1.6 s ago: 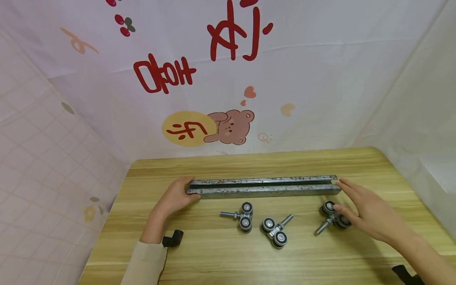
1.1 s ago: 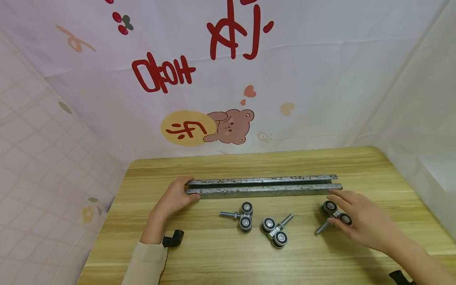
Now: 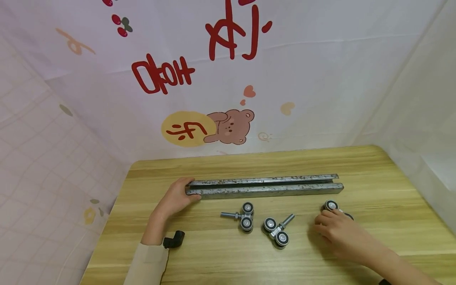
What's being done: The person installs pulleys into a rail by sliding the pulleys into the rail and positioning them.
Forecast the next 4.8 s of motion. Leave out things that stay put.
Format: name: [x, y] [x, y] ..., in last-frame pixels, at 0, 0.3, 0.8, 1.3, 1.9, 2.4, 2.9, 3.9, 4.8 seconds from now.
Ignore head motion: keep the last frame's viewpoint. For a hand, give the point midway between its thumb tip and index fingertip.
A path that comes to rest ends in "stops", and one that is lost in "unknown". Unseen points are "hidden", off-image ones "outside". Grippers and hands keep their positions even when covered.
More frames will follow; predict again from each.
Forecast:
four-wheel metal pulley with bolt: [337, 212] [338, 212] [337, 211] [337, 211] [337, 211] [339, 210] [343, 210] [349, 211] [355, 213]
right hand: [320, 234] [322, 235] [323, 231] [326, 232] [334, 227] [343, 219] [349, 215] [362, 206] [365, 206]

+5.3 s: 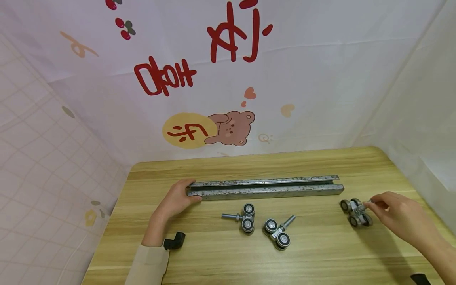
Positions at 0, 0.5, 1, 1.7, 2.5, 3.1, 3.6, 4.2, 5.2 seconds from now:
four-wheel metal pulley with bolt: [357, 212] [355, 208] [357, 206] [356, 199] [356, 194] [355, 189] [356, 185] [361, 183] [363, 183]
right hand: [369, 206] [368, 202] [371, 200] [369, 188] [369, 184] [368, 177] [369, 174] [375, 171] [377, 172]

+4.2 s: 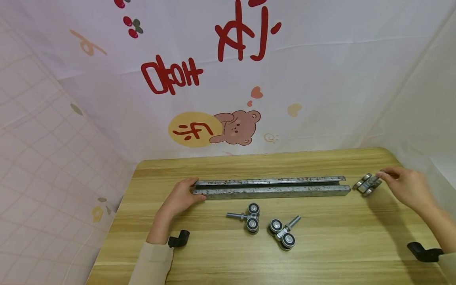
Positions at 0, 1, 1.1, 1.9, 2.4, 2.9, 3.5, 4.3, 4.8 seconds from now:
four-wheel metal pulley with bolt: [368, 184] [370, 185] [371, 185] [366, 187] [360, 186] [357, 186] [355, 185] [346, 184] [342, 183]
right hand: [382, 173] [385, 174] [385, 174] [378, 176] [371, 176] [366, 176] [363, 175] [354, 175] [349, 175]

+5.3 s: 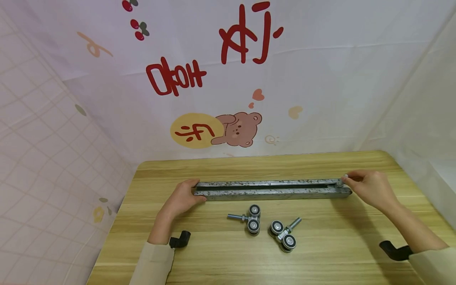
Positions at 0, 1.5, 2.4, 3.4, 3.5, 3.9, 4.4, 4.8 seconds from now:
four-wheel metal pulley with bolt: [339, 184] [326, 185] [316, 185] [308, 185] [307, 185] [304, 185] [297, 185] [293, 185]
right hand: [346, 178] [331, 178] [319, 179] [312, 180] [311, 180] [307, 180] [301, 180] [296, 181]

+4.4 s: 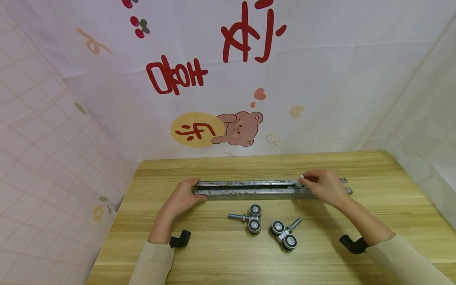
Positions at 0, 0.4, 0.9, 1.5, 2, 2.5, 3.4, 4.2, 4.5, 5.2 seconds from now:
four-wheel metal pulley with bolt: [299, 185] [294, 185] [289, 185] [283, 185] [277, 185] [270, 186] [259, 185] [250, 186] [245, 185] [236, 185]
right hand: [302, 180] [297, 181] [291, 182] [284, 181] [278, 182] [270, 182] [259, 183] [249, 184] [245, 184] [235, 185]

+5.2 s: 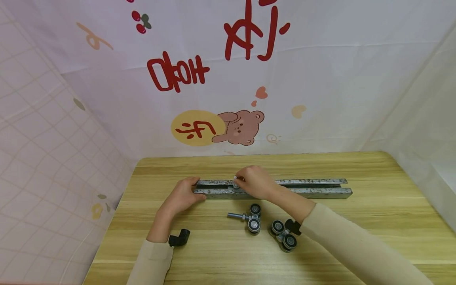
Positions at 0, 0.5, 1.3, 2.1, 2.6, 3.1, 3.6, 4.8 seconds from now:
four-wheel metal pulley with bolt: [236, 184] [229, 185] [220, 185] stops
right hand: [235, 184] [229, 184] [219, 185] [217, 184] [219, 181] [236, 181] [255, 190] [297, 223]

